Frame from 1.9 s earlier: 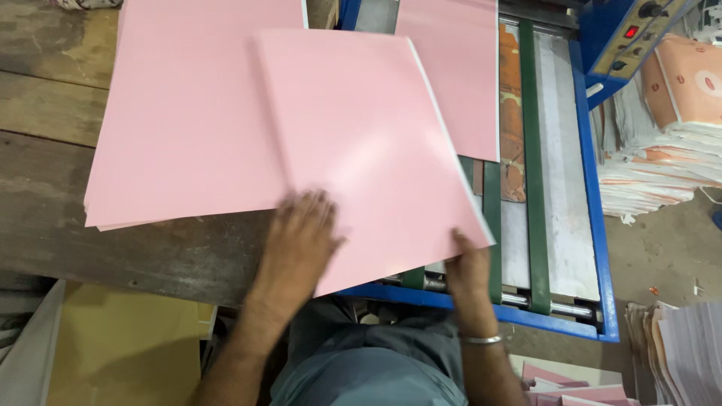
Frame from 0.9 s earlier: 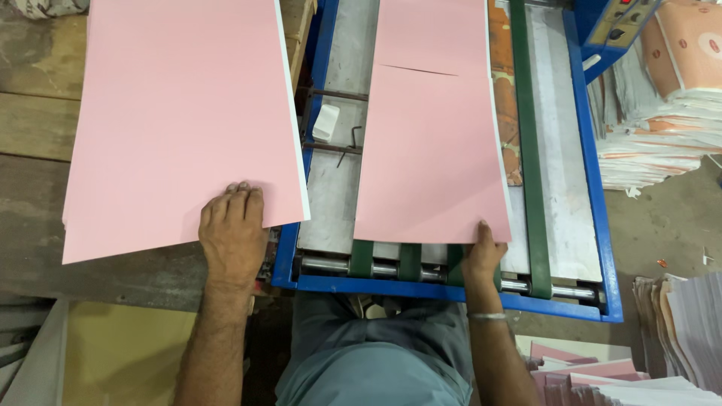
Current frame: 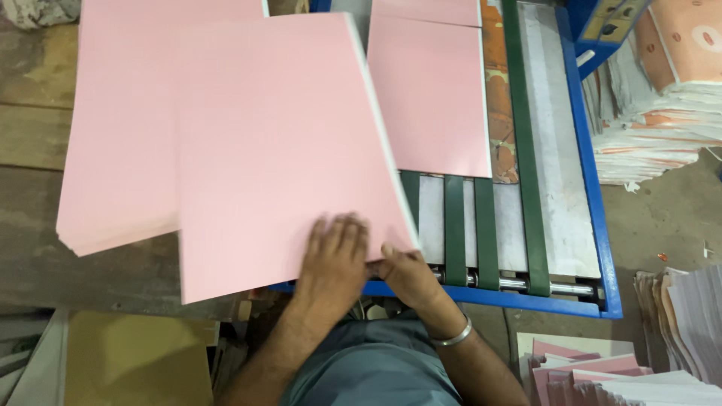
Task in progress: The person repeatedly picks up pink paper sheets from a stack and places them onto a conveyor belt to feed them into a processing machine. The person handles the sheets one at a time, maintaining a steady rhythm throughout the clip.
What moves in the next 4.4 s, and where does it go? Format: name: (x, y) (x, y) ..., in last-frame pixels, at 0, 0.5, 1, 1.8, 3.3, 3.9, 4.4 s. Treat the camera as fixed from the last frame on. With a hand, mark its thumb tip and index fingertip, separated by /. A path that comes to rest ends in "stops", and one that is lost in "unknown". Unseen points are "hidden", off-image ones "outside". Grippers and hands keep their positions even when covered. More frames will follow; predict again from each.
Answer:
pink paper sheet: (288, 152) (432, 157) (426, 183) (431, 31) stops
pink paper sheet: (130, 113) (130, 113) (130, 113) (201, 113) (430, 189) (433, 145) (482, 26)
left hand: (363, 256)/(361, 220) (279, 193)/(267, 170) (275, 199)/(266, 179) (267, 218)/(269, 185) (265, 202)/(258, 178) (262, 200)/(261, 186) (269, 216)/(267, 185)
right hand: (387, 246)/(371, 230) (502, 224)/(511, 215) (487, 272)/(493, 264) (475, 230)/(468, 225) (488, 274)/(492, 266) (477, 221)/(473, 217) (433, 243)/(418, 230)

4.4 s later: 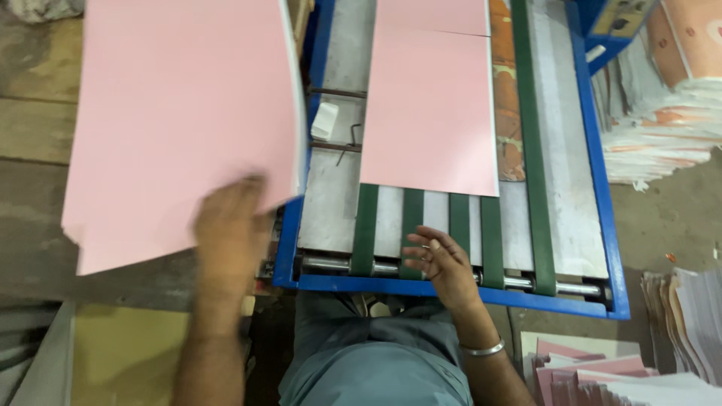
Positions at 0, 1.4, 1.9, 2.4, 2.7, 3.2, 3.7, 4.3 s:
pink paper sheet: (186, 124) (437, 201) (442, 145) (434, 32) stops
pink paper sheet: hidden (201, 92) (201, 92) (232, 81) (332, 145) (453, 204) (432, 192) (401, 19)
left hand: (267, 214)/(265, 182) (271, 191)/(258, 174) (262, 189)/(259, 178) (226, 207)/(225, 176) (370, 275)/(366, 236) (240, 215)/(236, 187) (250, 200)/(248, 180) (245, 204)/(244, 182)
right hand: (432, 243)/(418, 231) (490, 293)/(492, 287) (489, 216)/(494, 213) (436, 231)/(426, 221) (392, 237)/(388, 221) (492, 274)/(490, 269) (482, 274)/(485, 267) (455, 246)/(448, 241)

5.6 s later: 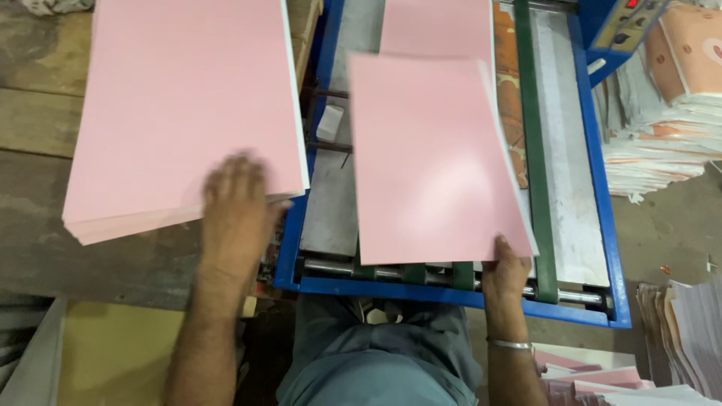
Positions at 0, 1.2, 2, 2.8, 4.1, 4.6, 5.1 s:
pink paper sheet: (434, 160) (427, 12) (427, 12) (427, 12) (427, 12) hidden hidden
pink paper sheet: (190, 96) (190, 96) (424, 144) (438, 191) (434, 16) stops
pink paper sheet: hidden hidden (191, 92) (191, 92) (317, 149) (450, 184) (436, 186)
left hand: (293, 206)/(264, 162) (259, 201)/(262, 176) (330, 220)/(309, 174) (264, 196)/(267, 176) (377, 268)/(367, 226) (267, 191)/(269, 171) (261, 187)/(264, 173)
right hand: (501, 236)/(509, 227) (481, 231)/(475, 224) (484, 227)/(491, 215) (480, 282)/(489, 270) (435, 230)/(434, 217) (514, 264)/(518, 261) (498, 284)/(502, 290)

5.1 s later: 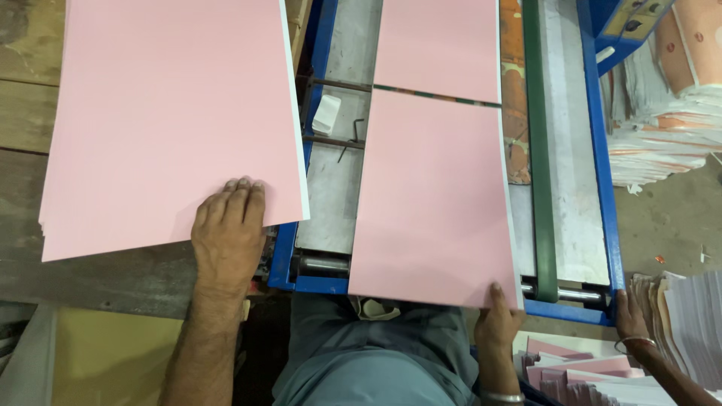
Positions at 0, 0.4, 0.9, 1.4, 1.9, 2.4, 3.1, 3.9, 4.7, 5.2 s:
pink paper sheet: (434, 197) (436, 162) (428, 28) (428, 28) (428, 28) (428, 28) (428, 28) hidden hidden hidden
pink paper sheet: (175, 113) (175, 113) (175, 113) (253, 146) (424, 162) (425, 193) (438, 55) stops
pink paper sheet: hidden hidden hidden (157, 108) (157, 108) (157, 108) (157, 108) (372, 169) (427, 198) (431, 147)
left hand: (255, 199)/(258, 185) (253, 203)/(258, 192) (252, 215)/(258, 190) (355, 256)/(353, 218) (249, 195)/(246, 166) (270, 210)/(248, 184) (244, 221)/(245, 196) (312, 231)/(286, 187) (245, 199)/(250, 188) (273, 201)/(243, 180)
right hand: (498, 287)/(502, 293) (491, 242)/(496, 239) (471, 253)/(462, 244) (392, 255)/(373, 242) (497, 246)/(499, 243) (487, 281)/(490, 283) (472, 245)/(464, 239) (465, 246)/(465, 236) (481, 287)/(483, 280) (477, 230)/(473, 230)

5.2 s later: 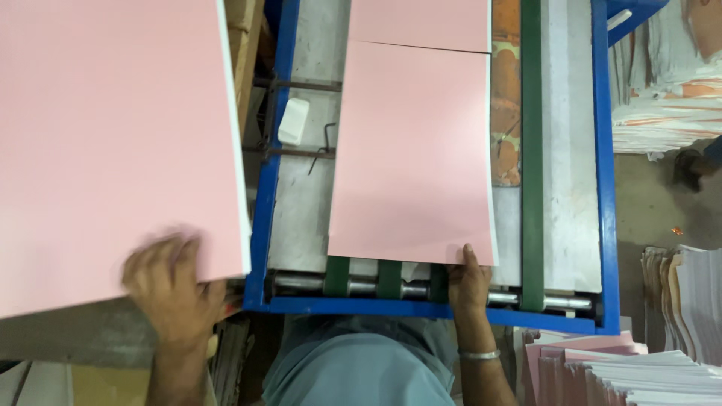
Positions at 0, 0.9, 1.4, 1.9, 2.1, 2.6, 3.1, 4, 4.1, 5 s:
pink paper sheet: (415, 152) outside outside outside outside outside outside hidden hidden hidden
pink paper sheet: (113, 141) (113, 141) (113, 141) (113, 141) outside (388, 30) (413, 91) (368, 1) stops
pink paper sheet: hidden hidden hidden hidden hidden (121, 114) (121, 114) (115, 114) (128, 120) (411, 167)
right hand: (468, 244)/(465, 241) outside outside outside (462, 116)/(443, 118) (463, 161)/(462, 155) (471, 191)/(477, 190) (414, 203)/(403, 196) (374, 220)/(358, 205) (473, 246)/(471, 245)

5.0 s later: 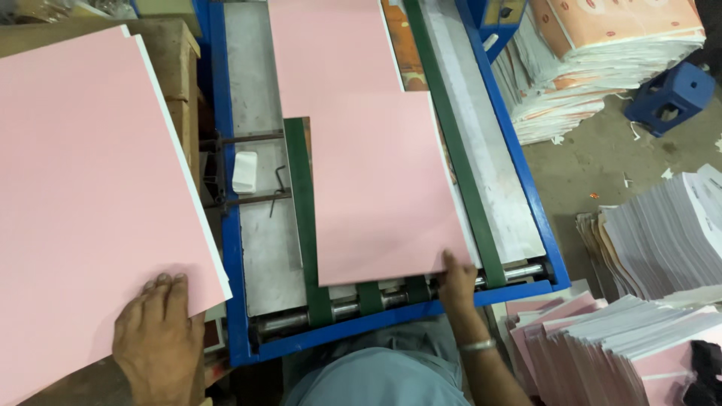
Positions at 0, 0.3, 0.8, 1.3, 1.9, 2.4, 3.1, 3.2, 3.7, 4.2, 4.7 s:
pink paper sheet: (384, 186) (366, 206) (354, 166) (319, 116) (319, 116) (319, 116) (319, 116) (319, 116) (319, 116) (319, 116) hidden
pink paper sheet: (90, 203) (90, 203) (90, 203) (69, 227) (256, 183) (376, 166) (370, 209) (370, 203) (367, 175) (335, 146) (335, 146)
left hand: (197, 306)/(180, 277) (202, 283)/(187, 268) (200, 290)/(193, 267) (186, 283)/(178, 254) (292, 273)/(254, 238) (200, 282)/(185, 256) (208, 267)/(181, 256) (211, 268)/(182, 257) (201, 268)/(180, 261) (202, 271)/(179, 266) (175, 296)/(164, 266)
right hand: (448, 249)/(447, 249) (446, 269)/(442, 276) (430, 201)/(432, 197) (425, 209)/(417, 207) (388, 207)/(384, 197) (456, 208)/(461, 199) (453, 266)/(451, 263) (452, 256)/(451, 256) (439, 224)/(436, 217) (438, 238)/(432, 233) (409, 240)/(399, 233)

